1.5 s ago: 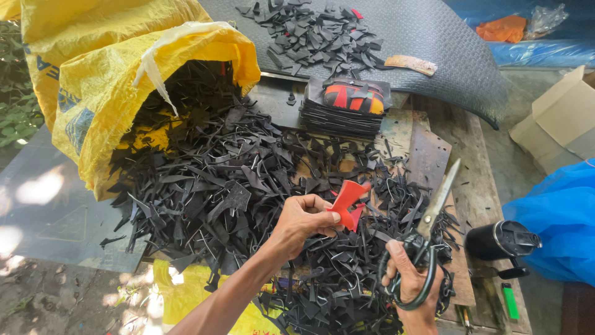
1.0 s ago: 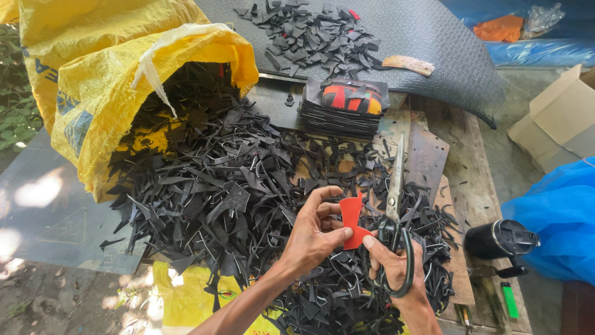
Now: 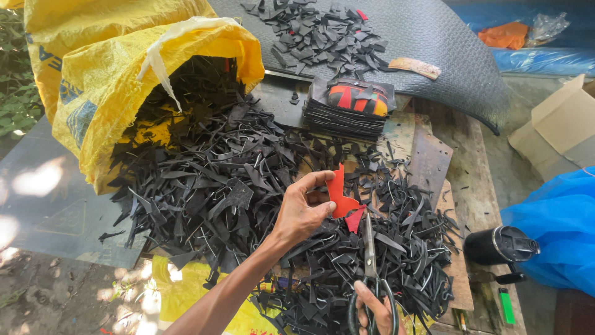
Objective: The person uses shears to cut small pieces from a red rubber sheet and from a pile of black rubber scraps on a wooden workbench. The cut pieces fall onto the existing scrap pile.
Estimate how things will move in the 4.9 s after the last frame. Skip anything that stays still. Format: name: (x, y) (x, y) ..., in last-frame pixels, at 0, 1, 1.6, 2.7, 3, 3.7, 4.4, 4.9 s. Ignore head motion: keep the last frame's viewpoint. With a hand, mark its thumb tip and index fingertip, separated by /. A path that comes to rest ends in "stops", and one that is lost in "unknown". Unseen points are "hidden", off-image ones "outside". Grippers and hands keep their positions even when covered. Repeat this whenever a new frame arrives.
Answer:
large metal shears with black handles: (370, 271) (358, 267) (356, 263) (358, 265) (358, 265) (357, 271) (356, 275) (362, 275)
bright red rubber piece: (340, 197) (351, 199) (351, 202) (353, 204) (353, 204) (351, 206) (352, 209) (339, 199)
left hand: (333, 207)/(334, 176) (345, 211)/(347, 183) (345, 217)/(346, 187) (348, 214)/(348, 188) (349, 213)/(348, 189) (349, 214)/(349, 193) (350, 216)/(348, 195) (343, 205)/(343, 195)
right hand: (359, 287)/(362, 305) (334, 298)/(341, 287) (333, 285)/(340, 284) (346, 289)/(343, 294) (350, 289)/(346, 305) (345, 293)/(341, 300) (343, 307)/(345, 298) (344, 308)/(346, 306)

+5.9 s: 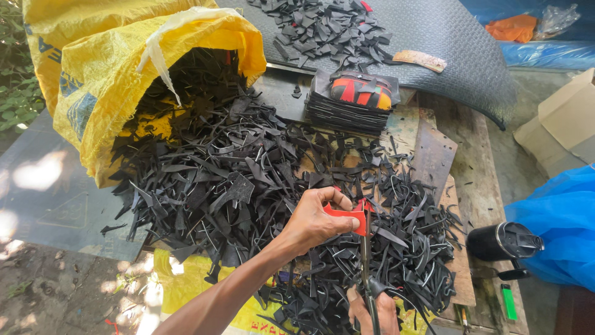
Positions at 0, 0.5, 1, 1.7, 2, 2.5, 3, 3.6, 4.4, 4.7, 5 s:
large metal shears with black handles: (365, 274) (365, 278) (368, 283) (367, 281) (374, 282) (382, 282) (385, 280) (391, 234) (364, 269) (358, 266) (361, 263)
bright red rubber piece: (351, 217) (352, 223) (351, 229) (350, 214) (325, 265) (370, 31) stops
dark red rubber piece: (361, 206) (361, 206) (361, 206) (361, 206) (361, 206) (365, 203) (366, 213) (357, 215) (348, 201) (352, 203) (355, 206)
left hand: (356, 224)/(350, 213) (357, 229)/(347, 219) (356, 239)/(354, 223) (347, 225)/(347, 206) (315, 260)/(333, 252) (361, 217)/(357, 208) (357, 220)/(362, 212) (347, 223)/(359, 212) (347, 211)/(347, 191) (352, 215)/(350, 195) (356, 218)/(354, 197)
right hand: (351, 294)/(352, 292) (356, 302)/(353, 304) (355, 303)/(358, 303) (350, 300)/(351, 300) (358, 301)/(358, 294) (363, 302)/(365, 300) (365, 296)/(365, 299) (369, 247)/(360, 253) (344, 301)/(351, 290) (334, 300)/(343, 290) (334, 296)/(344, 288)

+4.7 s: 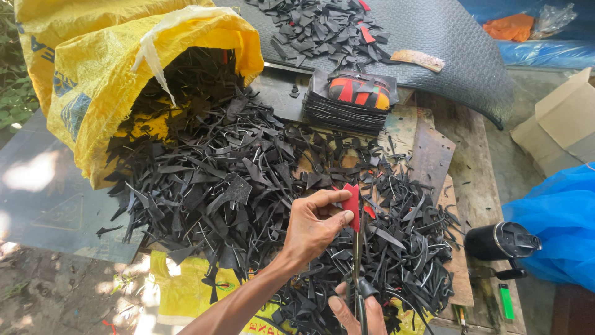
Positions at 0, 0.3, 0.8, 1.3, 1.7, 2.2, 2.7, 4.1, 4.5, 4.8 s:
large metal shears with black handles: (357, 267) (360, 264) (362, 267) (363, 271) (363, 275) (366, 267) (369, 268) (372, 268) (381, 275) (385, 274)
dark red rubber piece: (351, 205) (355, 207) (359, 209) (360, 212) (360, 214) (363, 221) (366, 225) (351, 203) (335, 254) (339, 18)
left hand: (351, 216)/(350, 196) (355, 219)/(354, 198) (357, 221)/(355, 199) (360, 224)/(359, 202) (360, 225)/(359, 204) (361, 232)/(362, 212) (364, 237)/(368, 215) (342, 206)/(340, 204) (324, 240)/(336, 234) (355, 232)/(356, 184)
right hand: (334, 301)/(342, 290) (333, 296)/(343, 288) (346, 291)/(346, 294) (350, 295)/(348, 302) (350, 296)/(350, 297) (352, 288)/(352, 293) (358, 288)/(353, 293) (348, 290)/(353, 300) (358, 294)/(362, 302) (361, 292)/(364, 298)

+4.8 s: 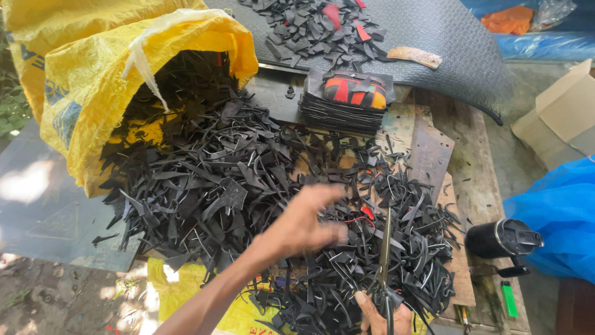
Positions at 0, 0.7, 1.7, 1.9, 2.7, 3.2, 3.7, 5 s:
large metal shears with black handles: (383, 276) (379, 277) (368, 278) (367, 278) (365, 276) (353, 272) (353, 268) (360, 269)
small black rubber scrap: hidden (318, 176) (348, 135) hidden hidden hidden hidden hidden
small black rubber scrap: hidden hidden hidden (335, 183) (341, 206) (338, 203) (345, 209) (354, 221)
left hand: (351, 235)/(350, 187) (317, 182)/(319, 169) (316, 160)/(315, 148) (340, 183)/(340, 165) (339, 212)/(340, 205) (335, 203)/(337, 190) (341, 212)/(342, 200) (353, 228)/(355, 212)
right hand: (359, 295)/(362, 301) (356, 296)/(362, 306) (350, 298)/(354, 306) (351, 298)/(355, 305) (346, 298)/(352, 306) (338, 304)/(343, 299) (334, 300)/(340, 297) (348, 292)/(344, 292)

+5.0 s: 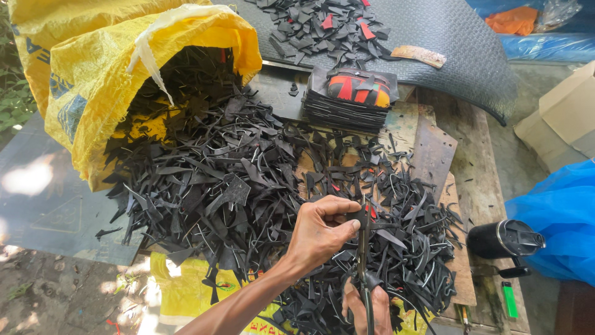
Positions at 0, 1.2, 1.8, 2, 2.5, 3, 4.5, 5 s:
large metal shears with black handles: (363, 266) (369, 266) (380, 276) (383, 272) (390, 271) (398, 281) (402, 274) (365, 284)
handful of black rubber scraps: hidden hidden hidden (325, 235) (353, 217) hidden hidden hidden
left hand: (357, 224)/(359, 209) (353, 227)/(352, 209) (350, 243)/(351, 188) (324, 290)/(352, 225) (338, 227)/(342, 201) (292, 219)/(290, 204) (335, 216)/(336, 205) (338, 217)/(336, 199)
right hand: (350, 288)/(347, 289) (351, 287)/(352, 301) (365, 294)/(362, 293) (366, 290)/(364, 295) (373, 288)/(370, 295) (379, 292)/(381, 305) (376, 292)/(380, 292) (344, 317)/(352, 308)

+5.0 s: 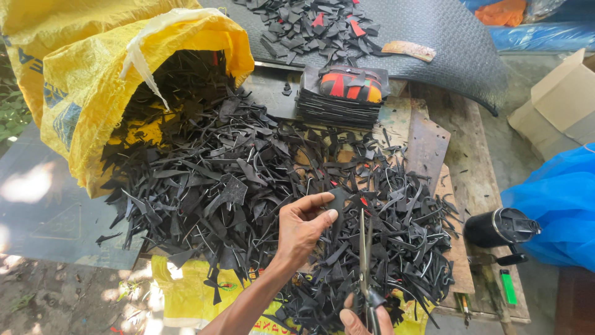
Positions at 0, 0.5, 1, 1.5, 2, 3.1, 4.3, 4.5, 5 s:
large metal shears with black handles: (364, 279) (359, 279) (354, 277) (355, 271) (356, 273) (359, 281) (365, 275) stops
broad black rubber scrap: (337, 201) (335, 200) (343, 207) (346, 212) (349, 214) (353, 217) (362, 234) stops
left hand: (335, 214)/(332, 196) (334, 204)/(327, 187) (341, 214)/(340, 197) (344, 223)/(344, 202) (346, 225)/(345, 205) (351, 228)/(351, 207) (358, 244)/(363, 222) stops
right hand: (346, 313)/(353, 304) (342, 310)/(350, 298) (336, 309)/(343, 302) (333, 305)/(344, 293) (340, 297)/(343, 301) (346, 299)/(351, 294) (353, 293)/(351, 294) (356, 296)/(351, 300) (350, 294)/(349, 306)

